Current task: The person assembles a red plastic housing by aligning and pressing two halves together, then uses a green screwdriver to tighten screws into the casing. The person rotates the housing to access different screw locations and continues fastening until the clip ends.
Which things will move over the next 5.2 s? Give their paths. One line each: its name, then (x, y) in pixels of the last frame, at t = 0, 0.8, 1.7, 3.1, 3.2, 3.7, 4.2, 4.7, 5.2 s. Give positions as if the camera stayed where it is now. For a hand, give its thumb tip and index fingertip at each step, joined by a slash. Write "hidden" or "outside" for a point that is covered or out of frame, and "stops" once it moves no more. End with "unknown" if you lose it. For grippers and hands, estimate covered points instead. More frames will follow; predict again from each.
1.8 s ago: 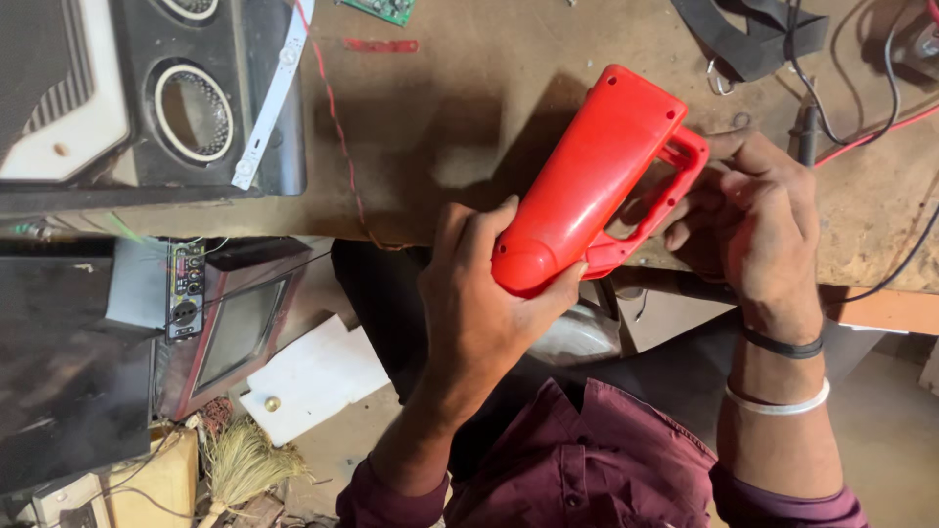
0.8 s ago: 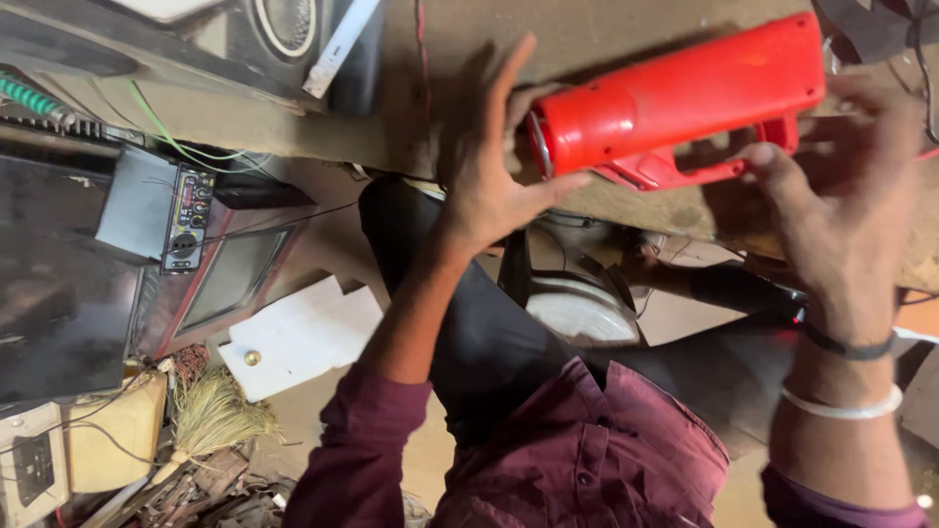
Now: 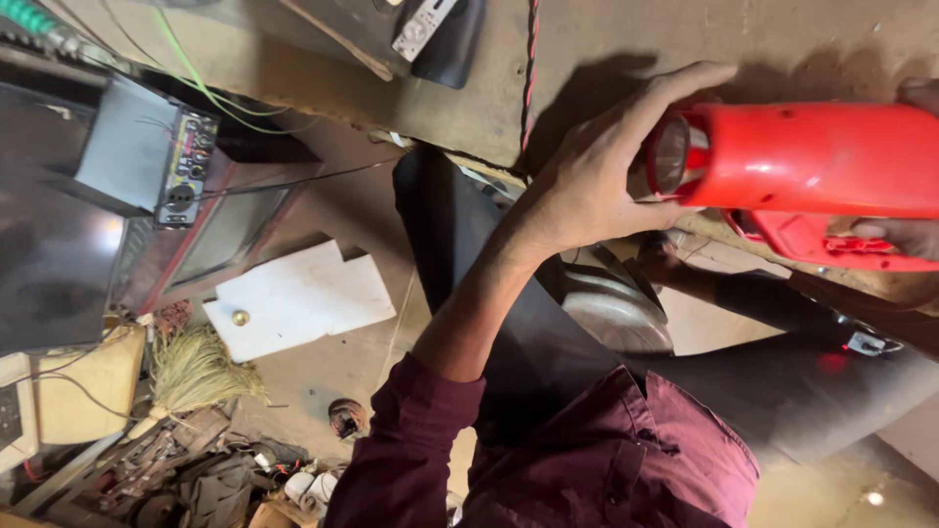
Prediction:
red plastic housing with handle: (814, 164) (784, 157) (769, 152) (768, 151) (804, 128) (830, 143) (827, 148) (816, 171) (825, 167)
left hand: (693, 214)/(701, 78) (701, 201)/(710, 91) (680, 192)/(703, 91) (682, 189)/(699, 82) (684, 184)/(694, 78) (809, 170)/(783, 73) (859, 189)/(832, 86) (866, 201)/(837, 119) (843, 212)/(835, 117)
right hand: (820, 211)/(831, 82) (809, 220)/(811, 92) (903, 245)/(864, 111) (808, 132)/(831, 111) (768, 203)/(801, 200) (723, 213)/(777, 213) (742, 225)/(764, 214) (725, 238)/(744, 222) (730, 246)/(761, 237)

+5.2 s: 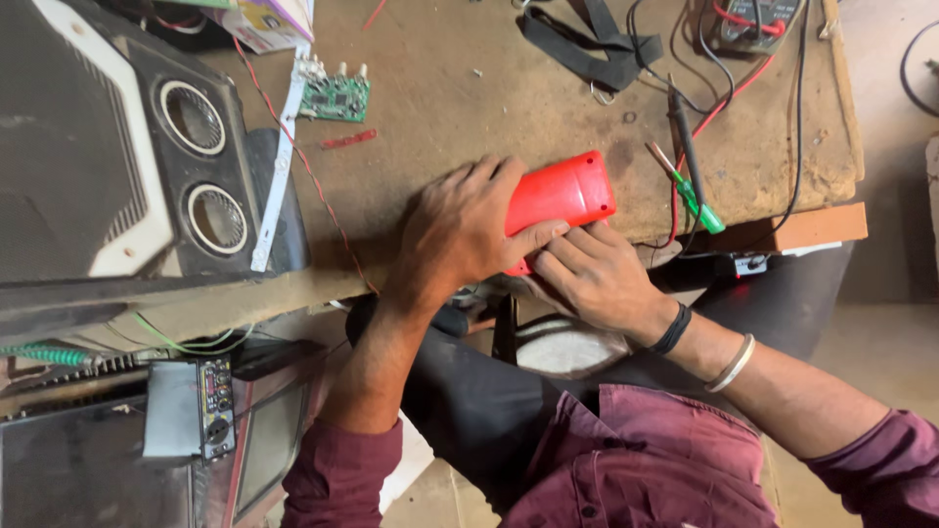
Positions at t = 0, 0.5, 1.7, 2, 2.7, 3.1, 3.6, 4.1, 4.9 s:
red plastic housing with handle: (540, 204) (537, 212) (518, 210) (521, 224) (524, 226) (524, 224) (527, 226) (529, 223) (510, 227)
left hand: (558, 228)/(516, 178) (557, 237)/(517, 176) (583, 237)/(538, 195) (580, 239)/(542, 187) (566, 245)/(560, 174) (589, 228)/(562, 161) (485, 197)/(455, 212) (469, 194)/(461, 210) (450, 211)/(446, 212)
right hand: (536, 277)/(545, 261) (640, 180)/(649, 233) (552, 101)/(596, 143) (601, 104)/(638, 158) (608, 242)/(578, 276) (613, 236)/(562, 260) (610, 231)/(561, 244) (570, 290)/(589, 275) (537, 279)/(525, 264)

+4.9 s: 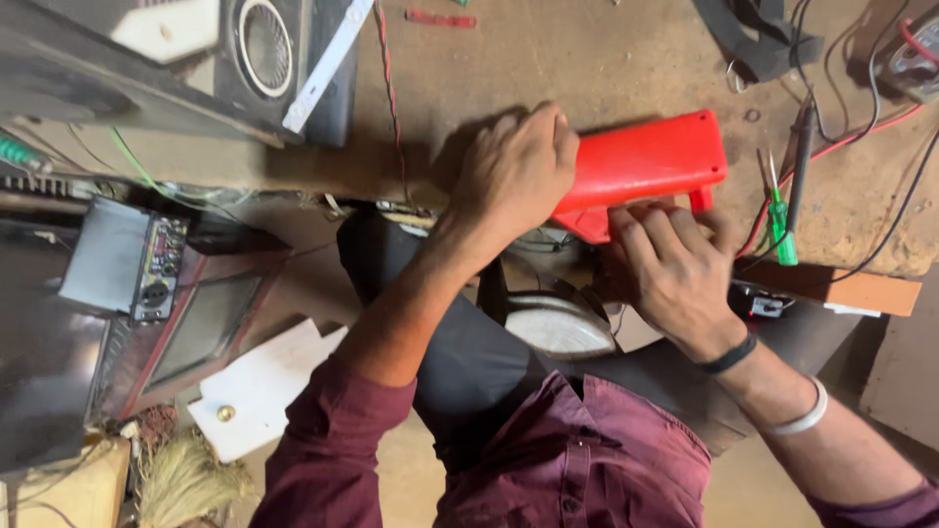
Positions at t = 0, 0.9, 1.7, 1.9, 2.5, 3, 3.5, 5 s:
red plastic housing with handle: (624, 169) (640, 134) (628, 114) (642, 113) (622, 105) (620, 106) (634, 113) (604, 133)
left hand: (565, 127)/(554, 130) (607, 148)/(569, 116) (616, 191)/(593, 52) unknown
right hand: (627, 233)/(625, 212) (640, 213)/(644, 193) (667, 173)/(685, 127) (658, 173)/(678, 122) (643, 158)/(669, 122) (640, 164)/(676, 120) (672, 169)/(689, 126) outside

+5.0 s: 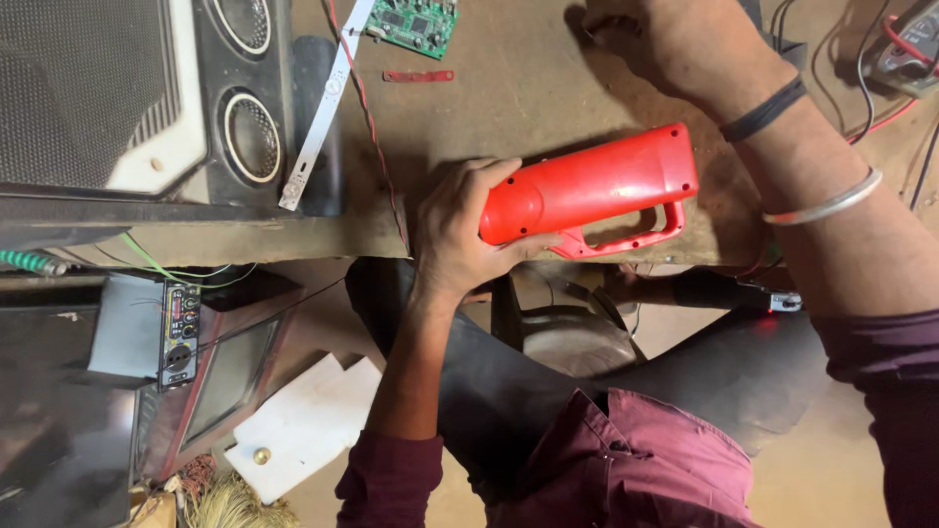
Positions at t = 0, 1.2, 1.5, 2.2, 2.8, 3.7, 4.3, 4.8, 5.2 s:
red plastic housing with handle: (590, 188) (659, 211) (665, 204) (563, 203) (601, 153) (602, 150) (591, 139) (563, 143) (569, 150)
right hand: (600, 41)/(600, 30) (669, 245)/(669, 240) (662, 244)/(668, 234) (726, 224)/(723, 220) (669, 216)/(687, 210) (657, 218)/(670, 199) (674, 251)/(690, 218) unknown

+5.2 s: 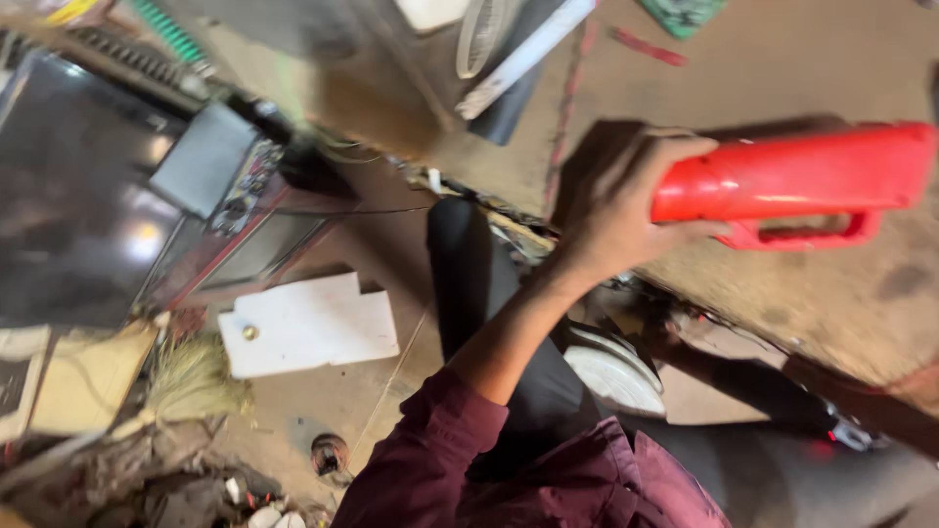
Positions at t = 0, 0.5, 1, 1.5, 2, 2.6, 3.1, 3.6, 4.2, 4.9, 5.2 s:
red plastic housing with handle: (792, 179) (818, 194) (825, 195) (819, 197) (818, 200) (816, 203) (813, 204) (815, 206) (812, 196) (839, 215) (820, 222)
green screwdriver: hidden outside outside outside outside outside outside outside (931, 298) outside (913, 283)
left hand: (724, 227)/(707, 139) (735, 251)/(761, 157) (731, 253)/(766, 160) (727, 252)/(764, 160) (727, 255)/(763, 166) (720, 257)/(760, 170) (718, 261)/(755, 172) (722, 256)/(761, 173) (715, 253)/(753, 172) (754, 281)/(775, 200) (753, 291)/(762, 221)

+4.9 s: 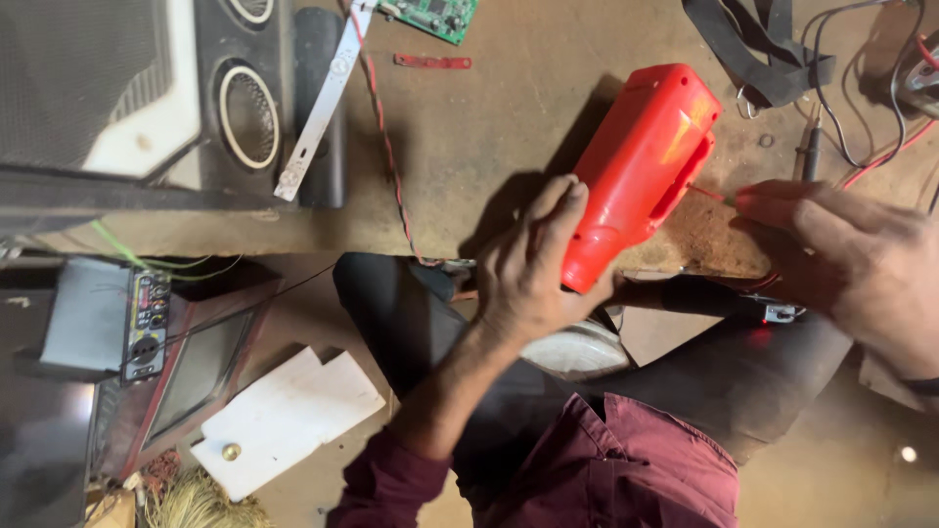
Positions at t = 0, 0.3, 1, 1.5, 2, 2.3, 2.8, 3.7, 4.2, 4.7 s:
red plastic housing with handle: (640, 173) (631, 182) (615, 175) (617, 180) (627, 185) (634, 182) (643, 178) (644, 179) (641, 192) (640, 189)
green screwdriver: (748, 208) (741, 200) (776, 180) (785, 185) (739, 200) (741, 200) (747, 204) (754, 207) (767, 212) (769, 212)
left hand: (605, 253)/(577, 185) (611, 261)/(578, 204) (616, 273)/(571, 203) (612, 275)/(569, 205) (608, 259)/(572, 206) (610, 255)/(577, 201) (614, 253)/(581, 198) (611, 259)/(580, 201) stops
right hand: (742, 231)/(751, 197) (759, 221)/(761, 188) (749, 204)/(758, 184) (767, 211)/(771, 187) (753, 217)/(748, 205) (752, 219)/(742, 188) (782, 248)/(747, 206) (737, 224)/(764, 197) (744, 219)/(785, 165) (729, 211)/(824, 149)

